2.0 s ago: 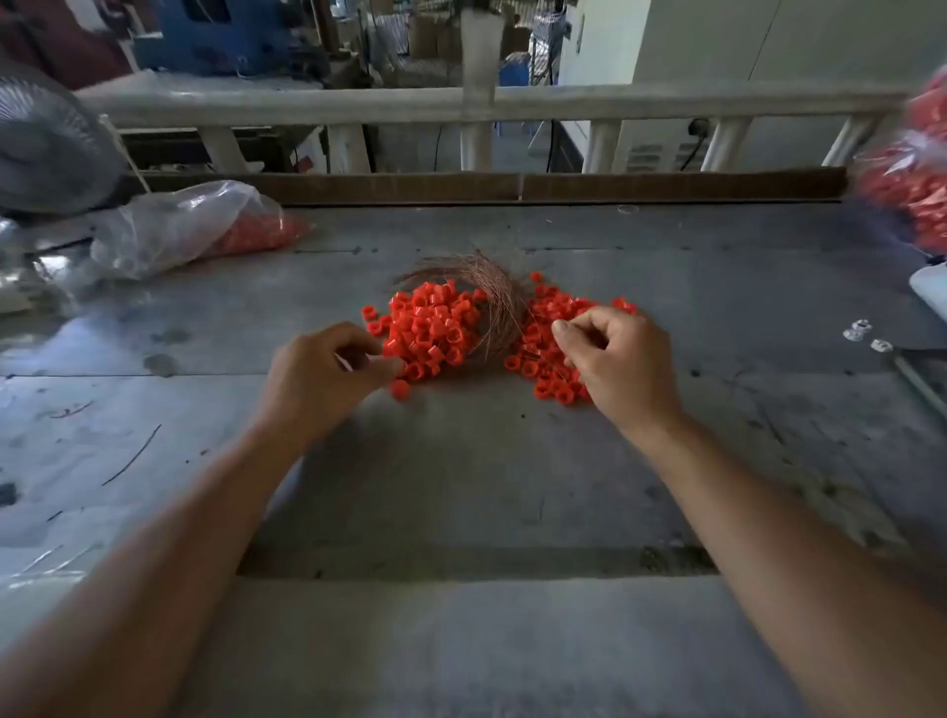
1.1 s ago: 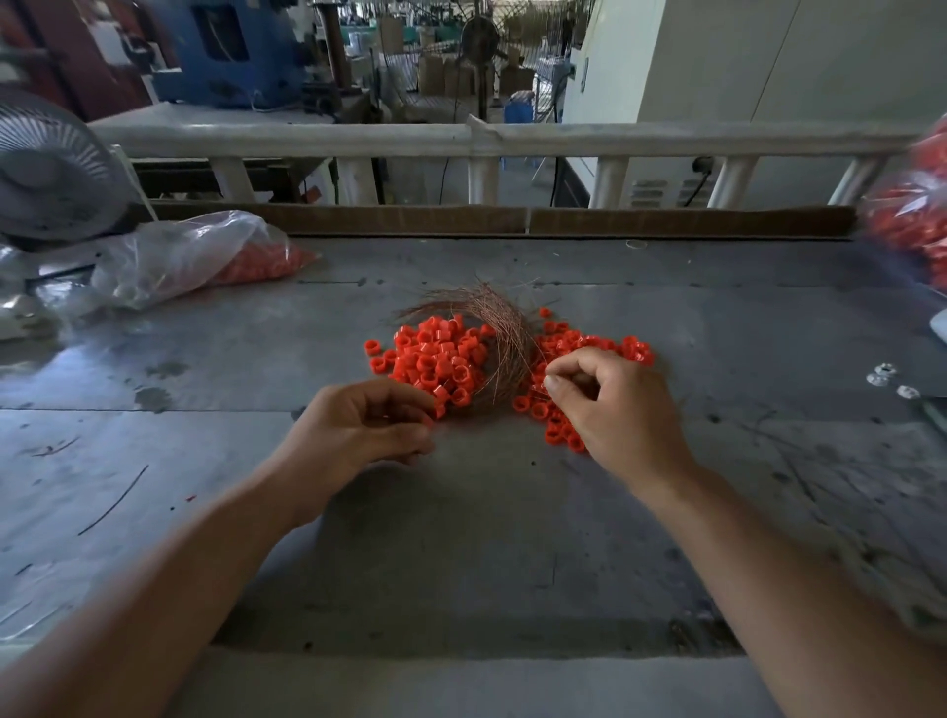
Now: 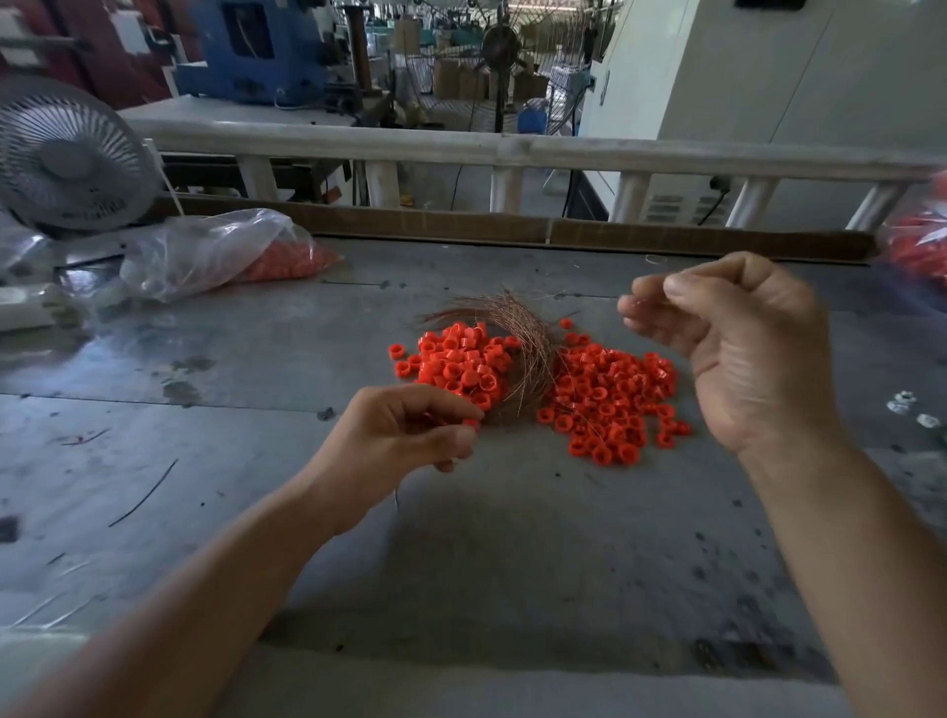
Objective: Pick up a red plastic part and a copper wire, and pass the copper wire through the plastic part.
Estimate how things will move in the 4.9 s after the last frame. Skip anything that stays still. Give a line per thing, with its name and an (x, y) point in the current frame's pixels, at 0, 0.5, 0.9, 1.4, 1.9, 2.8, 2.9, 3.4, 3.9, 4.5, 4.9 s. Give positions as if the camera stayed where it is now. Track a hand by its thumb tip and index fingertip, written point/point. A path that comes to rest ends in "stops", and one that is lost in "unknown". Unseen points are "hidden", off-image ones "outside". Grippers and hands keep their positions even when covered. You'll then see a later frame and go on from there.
red plastic cap: (472, 425) (541, 485) (518, 444) (489, 411) (495, 417) (498, 417) (500, 422) (510, 433) (514, 441) stops
thin copper wire: hidden (590, 514) (555, 460) (517, 401) (516, 408) (533, 431) (529, 435) (544, 467) (560, 503) (573, 527) (571, 529)
left hand: (474, 442)/(484, 423) (555, 496)/(563, 473) (525, 462)/(532, 434) (480, 444)/(504, 393) (485, 451)/(513, 400) (484, 447)/(512, 396) (487, 452)/(516, 404) (507, 465)/(519, 421) (515, 474)/(523, 427) (502, 468)/(531, 439) (500, 463)/(527, 433)
right hand: (653, 282)/(676, 281) (524, 419)/(516, 406) (565, 365)/(557, 364) (523, 399)/(520, 408) (518, 411)/(511, 425) (532, 426)/(535, 401) (517, 435)/(532, 408) (625, 390)/(632, 391) (588, 462)/(596, 451) (563, 407)/(542, 399) (553, 414)/(531, 402)

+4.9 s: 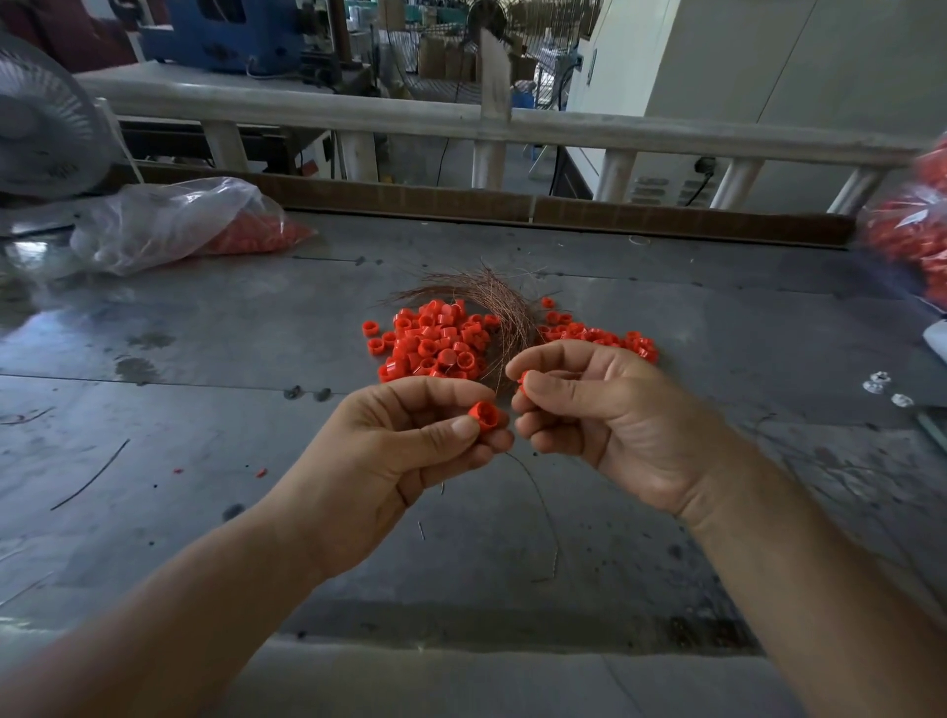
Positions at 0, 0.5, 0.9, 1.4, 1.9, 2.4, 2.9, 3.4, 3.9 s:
red plastic cap: (485, 416) (473, 404) (471, 413) (475, 421) (479, 428) (490, 442) (480, 440) (440, 402) hidden
thin copper wire: (545, 506) (529, 504) (529, 522) (485, 508) (483, 522) (479, 526) (473, 468) (465, 406) hidden
small red plastic insert: (524, 380) (491, 400) (479, 413) (482, 421) (484, 428) (494, 441) hidden hidden hidden
left hand: (471, 439)/(500, 407) (467, 431)/(493, 396) (469, 438)/(500, 398) (472, 447)/(497, 411) (474, 453)/(503, 412) (480, 452)/(500, 393) (501, 471)/(490, 346) (440, 398)/(474, 336) (468, 526)/(461, 481)
right hand: (527, 387)/(506, 375) (490, 424)/(480, 387) (471, 435)/(466, 398) (471, 442)/(462, 412) (466, 442)/(470, 412) (464, 460)/(446, 436) (464, 452)/(456, 453) (474, 432)/(430, 401) (512, 496)/(517, 494)

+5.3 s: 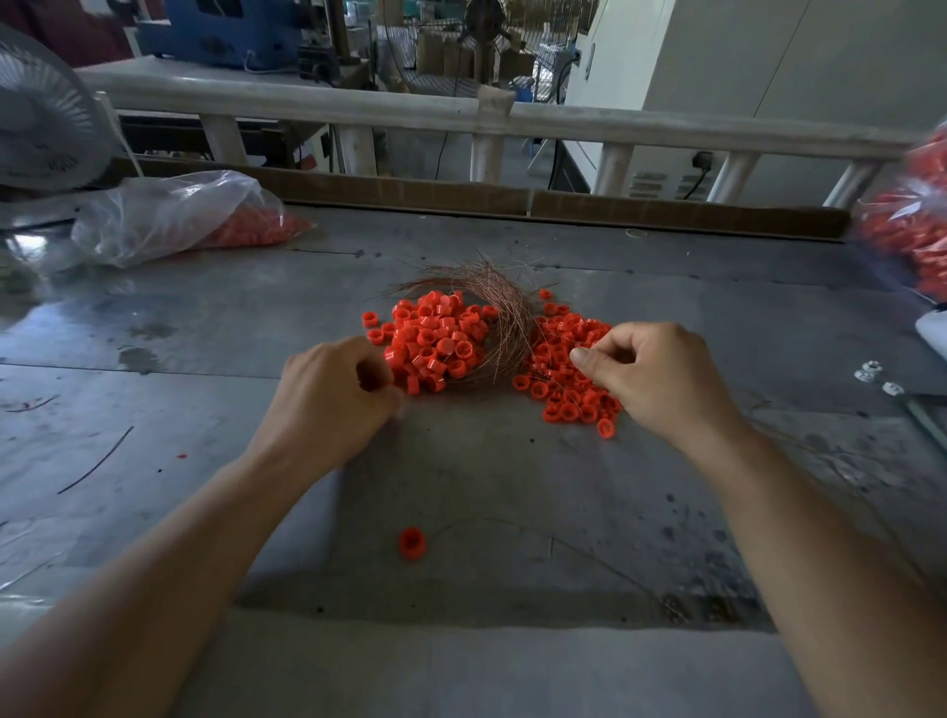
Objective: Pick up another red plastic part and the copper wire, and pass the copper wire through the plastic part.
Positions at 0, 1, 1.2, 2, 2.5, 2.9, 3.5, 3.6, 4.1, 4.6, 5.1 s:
red plastic cap: hidden hidden hidden hidden hidden (462, 389) (461, 383) (461, 383) (449, 362) (463, 374) (466, 377)
left hand: (392, 390)/(388, 392) (437, 413)/(453, 410) (438, 414)/(454, 411) (497, 433)/(529, 395) (489, 420)/(502, 419) (470, 426)/(496, 365) (467, 414)/(493, 359) (479, 414)/(488, 368) (469, 410)/(477, 352) (472, 414)/(489, 350) (454, 416)/(492, 355)
right hand: (568, 347)/(582, 370) (505, 378)/(488, 335) (511, 371)/(500, 360) (491, 339)/(482, 333) (452, 391)/(439, 359) (545, 305)/(545, 296) (483, 373)/(483, 365) (478, 380)/(479, 374) (498, 361)/(500, 362) (489, 369)/(490, 372) (494, 368)/(493, 368)

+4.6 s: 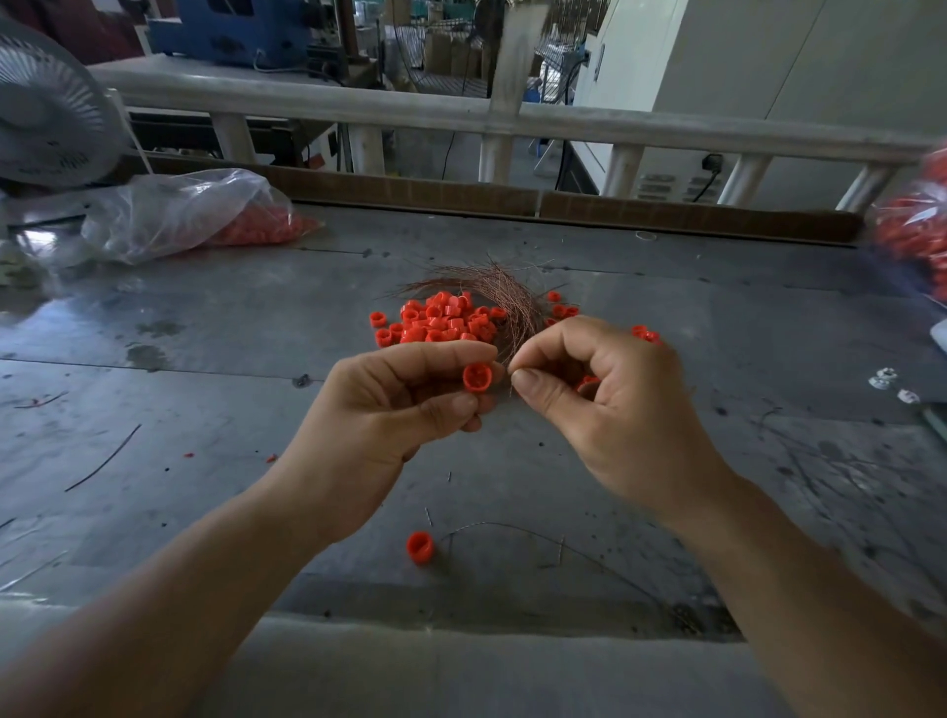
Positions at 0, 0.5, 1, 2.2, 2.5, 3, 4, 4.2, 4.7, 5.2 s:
red plastic cap: (476, 378) (479, 381) (479, 379) (486, 387) (484, 389) (490, 401) (480, 395) (480, 399) (482, 403) (479, 410)
thin copper wire: (503, 372) (504, 373) (501, 378) (540, 466) (543, 481) (537, 489) (523, 488) (523, 491) (522, 501) (517, 513)
small red plastic insert: hidden hidden hidden (615, 433) (614, 437) (569, 352) (492, 394) (492, 399) (489, 402) (487, 411)
left hand: (485, 418)/(503, 353) (466, 420)/(506, 358) (486, 417)/(503, 352) (472, 417)/(507, 374) (471, 419)/(505, 375) (483, 430)/(511, 397) (475, 424)/(502, 394) (477, 425)/(500, 395) (477, 426)/(505, 399) (479, 434)/(504, 412)
right hand: (501, 373)/(504, 376) (507, 371)/(506, 372) (502, 386)/(499, 391) (579, 358)/(591, 364) (593, 428)/(611, 428) (571, 356)/(548, 348) (480, 419)/(481, 380) (479, 423)/(475, 384) (478, 422)/(468, 385) (474, 426)/(471, 390)

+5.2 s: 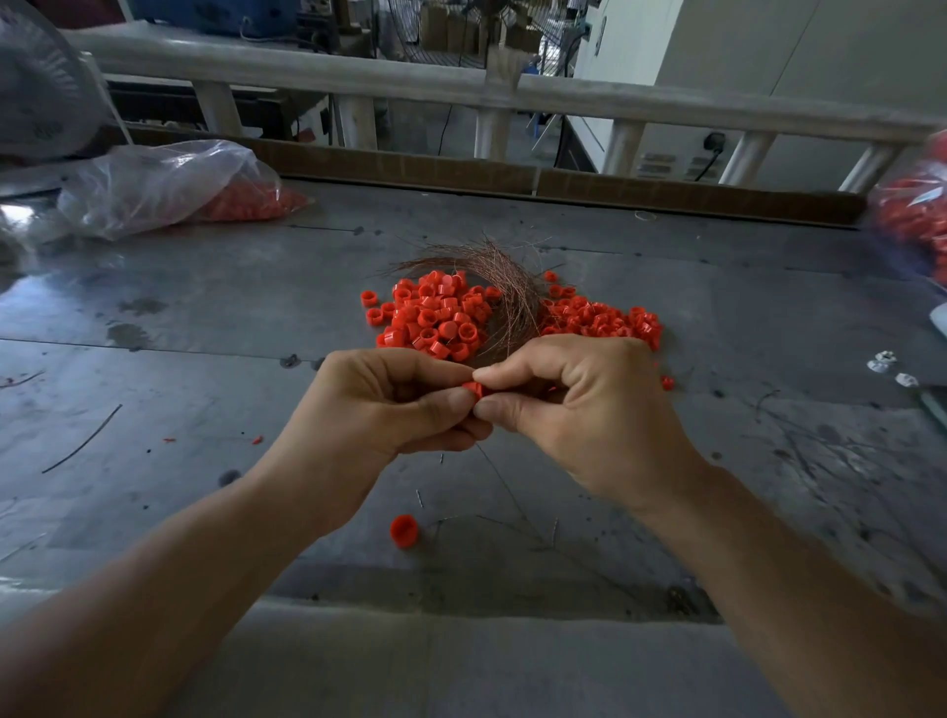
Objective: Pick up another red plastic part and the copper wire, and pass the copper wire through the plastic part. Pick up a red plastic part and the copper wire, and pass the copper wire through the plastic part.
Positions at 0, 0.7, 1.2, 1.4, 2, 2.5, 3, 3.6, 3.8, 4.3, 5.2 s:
red plastic cap: (472, 389) (488, 405) (473, 389) (467, 382) (447, 359) (430, 359) (423, 442) (418, 506) stops
thin copper wire: (511, 494) (482, 486) (484, 501) (483, 469) (477, 365) (484, 364) (523, 441) (554, 504) stops
small red plastic insert: (479, 389) (492, 405) hidden hidden hidden hidden hidden hidden hidden hidden hidden
red plastic cap: hidden hidden hidden hidden hidden hidden hidden (413, 366) (412, 367) (419, 374) (480, 417)
left hand: (472, 413)/(497, 391) (478, 429)/(502, 402) (510, 421)/(496, 324) (510, 425)/(508, 319) (435, 353)/(482, 335) (428, 353)/(434, 344) (459, 469)/(449, 468) (410, 374)/(412, 348) (416, 373)/(415, 341) (427, 387)/(431, 376) (485, 432)/(512, 402)
right hand: (466, 406)/(464, 369) (475, 429)/(444, 362) (448, 417)/(457, 419) (443, 418)/(453, 425) (478, 398)/(457, 378) (492, 379)/(487, 382) (491, 485)/(494, 479) (476, 459)/(506, 459) (496, 427)/(523, 436) (495, 396)/(487, 348) (470, 369)/(469, 388)

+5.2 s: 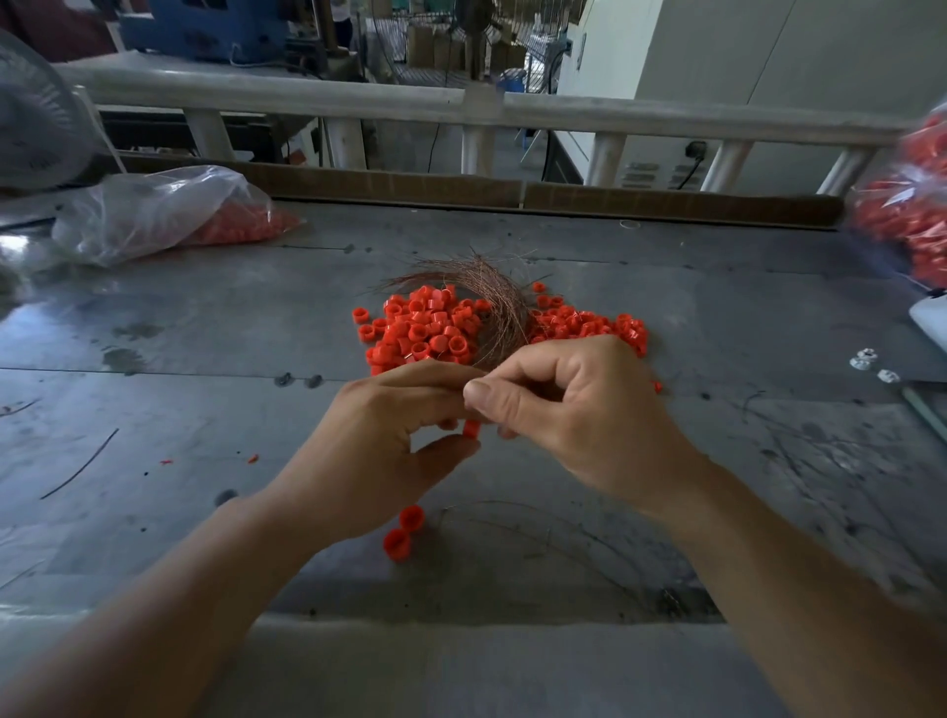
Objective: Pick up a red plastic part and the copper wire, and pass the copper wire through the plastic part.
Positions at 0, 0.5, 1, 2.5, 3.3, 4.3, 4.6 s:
red plastic cap: (471, 428) (474, 428) (474, 435) (442, 387) (467, 376) (474, 388) (471, 385)
thin copper wire: hidden hidden hidden (483, 374) (488, 378) (501, 403) (583, 475)
left hand: (476, 441)/(502, 411) (478, 444)/(493, 417) (480, 451)/(504, 415) (471, 433)/(466, 379) (468, 405)/(491, 349) (459, 416)/(493, 379) (459, 414)/(489, 375)
right hand: (457, 381)/(457, 399) (465, 395)/(447, 377) (467, 382)/(473, 380) (478, 374)/(484, 367) (479, 385)/(485, 379) (486, 418)/(500, 376) (568, 333)/(575, 333)

